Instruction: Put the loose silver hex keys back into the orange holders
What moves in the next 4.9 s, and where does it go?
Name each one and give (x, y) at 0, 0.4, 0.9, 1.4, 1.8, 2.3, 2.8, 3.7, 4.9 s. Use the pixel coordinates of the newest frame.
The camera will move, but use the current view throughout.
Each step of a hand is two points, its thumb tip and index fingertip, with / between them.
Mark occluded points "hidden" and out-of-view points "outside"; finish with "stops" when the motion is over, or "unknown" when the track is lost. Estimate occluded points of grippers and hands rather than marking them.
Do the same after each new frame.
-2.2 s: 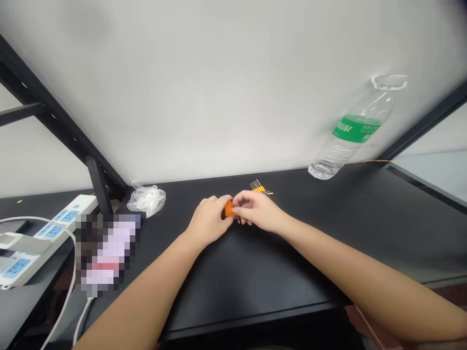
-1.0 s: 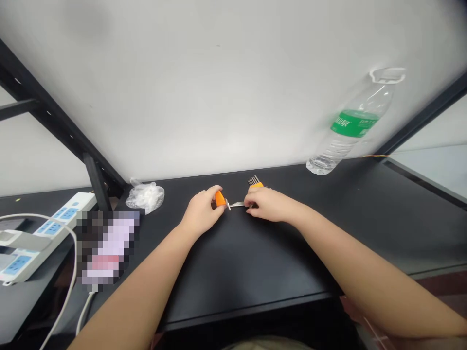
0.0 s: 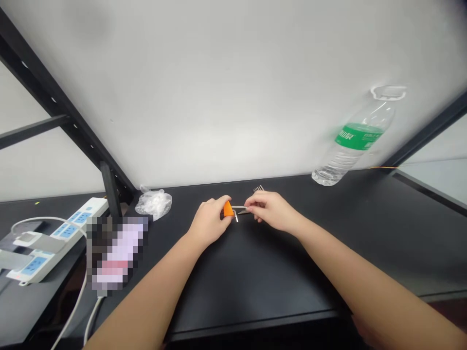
orange hex key holder: (228, 209) (232, 213) (231, 213) (229, 214) (231, 213) (232, 213) (236, 216) (230, 218) (231, 220)
large silver hex key: (236, 217) (240, 221) (239, 221) (238, 221) (240, 221) (239, 222) (244, 224) (237, 224) (239, 227)
left hand: (228, 217)/(232, 202) (233, 220)/(237, 206) (230, 219)/(235, 207) (230, 221)/(235, 204) (232, 221)/(236, 205) (231, 221)/(236, 203) (234, 221)/(241, 206) (230, 221)/(238, 216) (233, 229)/(237, 214)
right hand: (249, 209)/(246, 212) (247, 211)/(246, 212) (239, 215)/(239, 212) (252, 211)/(250, 214) (256, 213)/(254, 215) (254, 215)/(252, 216) (241, 211)/(244, 213) (255, 214)/(254, 215) (247, 216)/(247, 219)

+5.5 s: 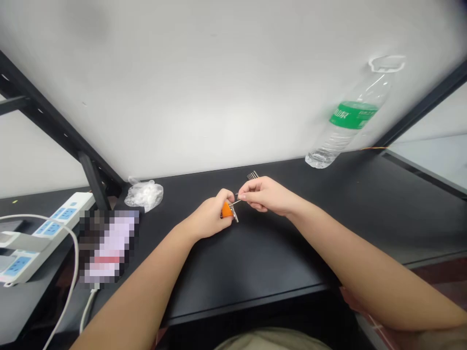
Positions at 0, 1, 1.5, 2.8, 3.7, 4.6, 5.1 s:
orange hex key holder: (227, 210) (227, 204) (229, 202) (220, 198) (224, 200) (229, 202) (223, 201)
left hand: (229, 219)/(233, 205) (226, 207)/(231, 193) (224, 207)/(230, 189) (221, 205)/(221, 182) (224, 209)/(227, 192) (228, 208)/(234, 191) (223, 206)/(226, 189)
right hand: (239, 198)/(241, 201) (231, 197)/(231, 202) (235, 202)/(230, 204) (236, 201)/(223, 189) (246, 200)/(244, 201) (234, 189)/(239, 194) (232, 198)/(226, 199)

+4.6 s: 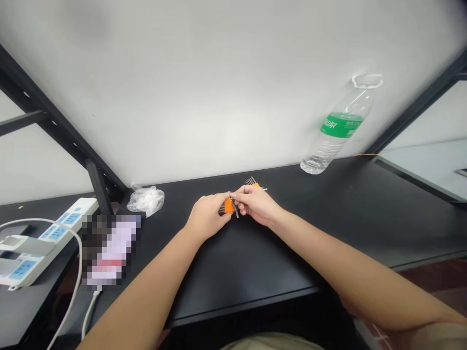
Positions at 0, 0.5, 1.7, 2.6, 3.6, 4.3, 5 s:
orange hex key holder: (228, 206) (223, 205) (227, 206) (227, 205) (219, 202) (211, 200) (211, 200)
orange hex key holder: (255, 186) (255, 186) (255, 186) (255, 186) (253, 187) (243, 192) (230, 199)
bunch of silver hex keys: (250, 181) (250, 181) (250, 181) (250, 181) (250, 182) (244, 189) (236, 199)
left hand: (227, 212)/(233, 196) (222, 210)/(225, 193) (227, 215)/(230, 201) (229, 213)/(230, 198) (220, 208)/(223, 191) (176, 180)/(194, 177) (238, 212)/(230, 189)
right hand: (232, 194)/(237, 198) (231, 202)/(226, 203) (242, 204)/(241, 205) (231, 194)/(234, 198) (249, 190)/(253, 183) (233, 208)/(236, 209) (237, 191)/(239, 197)

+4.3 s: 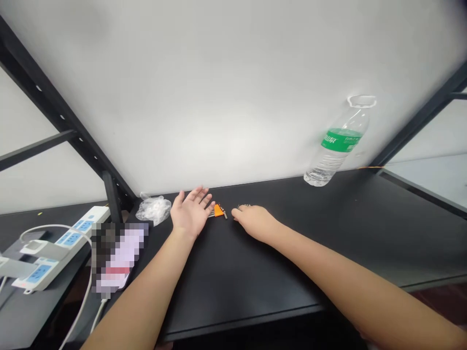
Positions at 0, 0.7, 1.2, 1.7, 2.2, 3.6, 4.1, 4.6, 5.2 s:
orange hex key holder: (247, 203) (235, 210) (235, 216) (234, 215) (235, 215) (234, 223) (235, 234) (229, 234) (229, 231)
bunch of silver hex keys: (248, 200) (241, 210) (239, 215) (238, 214) (239, 215) (236, 213) (240, 218) (247, 216) (245, 218)
left hand: (185, 191)/(201, 187) (242, 223)/(234, 200) (239, 224)/(238, 203) (238, 223)/(240, 206) (239, 222)/(234, 222) (242, 228)/(229, 227) (241, 236)/(229, 231) stops
right hand: (238, 218)/(240, 220) (241, 202)/(243, 208) (236, 203)/(238, 213) (237, 202)/(240, 212) (236, 202)/(240, 214) (237, 197)/(249, 208) (239, 200)/(247, 209) (248, 201)/(253, 203) (258, 215)/(248, 211)

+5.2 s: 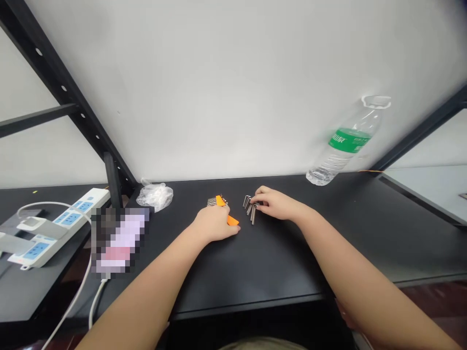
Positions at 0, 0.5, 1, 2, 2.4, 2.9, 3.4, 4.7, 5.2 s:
orange hex key holder: (232, 221) (227, 209) (226, 203) (228, 203) (233, 206) (231, 209) (231, 208) (235, 211) (235, 210)
left hand: (240, 228)/(228, 222) (231, 215)/(233, 199) (230, 212)/(232, 196) (234, 212)/(233, 194) (238, 216)/(239, 198) (229, 218)/(238, 203) (233, 217)/(237, 203) (240, 221)/(243, 209) (238, 218)/(241, 200)
right hand: (260, 208)/(250, 204) (258, 212)/(253, 211) (258, 211)/(253, 213) (253, 208)/(253, 207) (246, 209)/(244, 205) (248, 210)/(245, 208) (258, 213)/(256, 213) (248, 212)/(245, 211) (256, 207)/(252, 207)

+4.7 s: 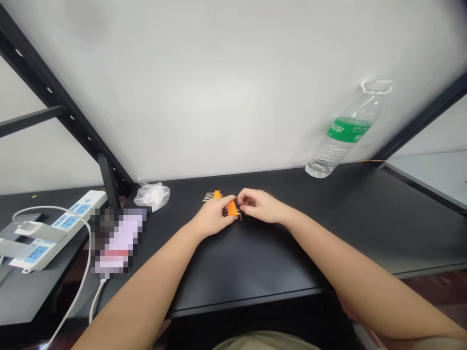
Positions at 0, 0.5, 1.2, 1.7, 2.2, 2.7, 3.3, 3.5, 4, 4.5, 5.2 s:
thin silver hex key: hidden hidden hidden hidden hidden hidden hidden hidden hidden (242, 197) (250, 205)
left hand: (236, 218)/(240, 206) (235, 216)/(238, 197) (234, 215)/(237, 196) (237, 216)/(239, 206) (235, 215)/(239, 197) (234, 215)/(237, 198) (235, 215)/(236, 201) (234, 215)/(235, 200) (235, 216)/(235, 202) (236, 217)/(237, 203) (235, 216)/(236, 199)
right hand: (245, 208)/(242, 208) (254, 203)/(250, 204) (253, 209)/(250, 208) (244, 209)/(237, 210) (254, 202)/(248, 201) (254, 206)/(252, 206) (246, 203)/(241, 207) (248, 202)/(242, 206) (246, 203)/(240, 207) (249, 201)/(242, 197) (260, 207)/(260, 209)

